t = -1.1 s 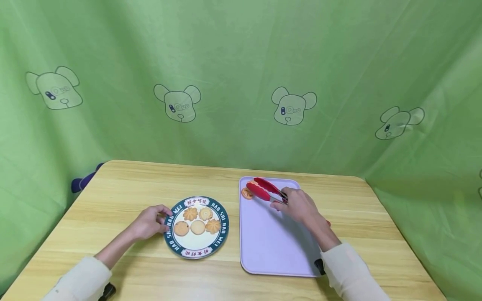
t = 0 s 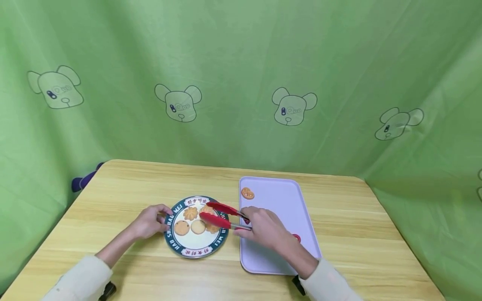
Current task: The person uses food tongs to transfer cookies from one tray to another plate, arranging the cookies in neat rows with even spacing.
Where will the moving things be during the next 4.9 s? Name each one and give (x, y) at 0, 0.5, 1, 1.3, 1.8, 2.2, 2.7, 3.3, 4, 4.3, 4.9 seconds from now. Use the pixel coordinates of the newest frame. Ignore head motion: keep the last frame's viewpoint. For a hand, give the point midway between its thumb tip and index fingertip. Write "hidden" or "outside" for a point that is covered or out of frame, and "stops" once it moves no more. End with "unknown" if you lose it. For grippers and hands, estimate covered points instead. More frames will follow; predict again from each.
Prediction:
red and steel food tongs: (239, 222) (228, 237) (225, 243) (224, 243) (240, 233) (262, 218) (274, 209) (274, 209) (277, 208) (276, 209) (261, 220)
round swirl cookie: (207, 211) (196, 229) (191, 238) stops
pretzel-shaped cookie: (248, 193) (248, 193) (248, 193) (248, 193) (248, 193) (248, 193) (248, 193) (248, 193) (250, 191) (247, 192) (227, 205)
right hand: (250, 224) (238, 239) (233, 243) (233, 244) (249, 233) (270, 220) (284, 211) (284, 210) (286, 209) (285, 211) (269, 221)

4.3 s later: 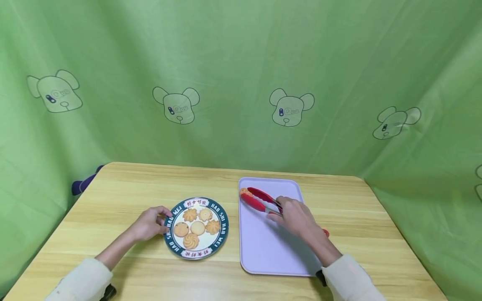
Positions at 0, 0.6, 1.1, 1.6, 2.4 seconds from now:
red and steel food tongs: (275, 209) (260, 221) (247, 238) (244, 245) hidden
pretzel-shaped cookie: (246, 193) (226, 206) (211, 227) (208, 239) (208, 240)
right hand: (284, 212) (269, 222) (256, 240) (254, 248) unknown

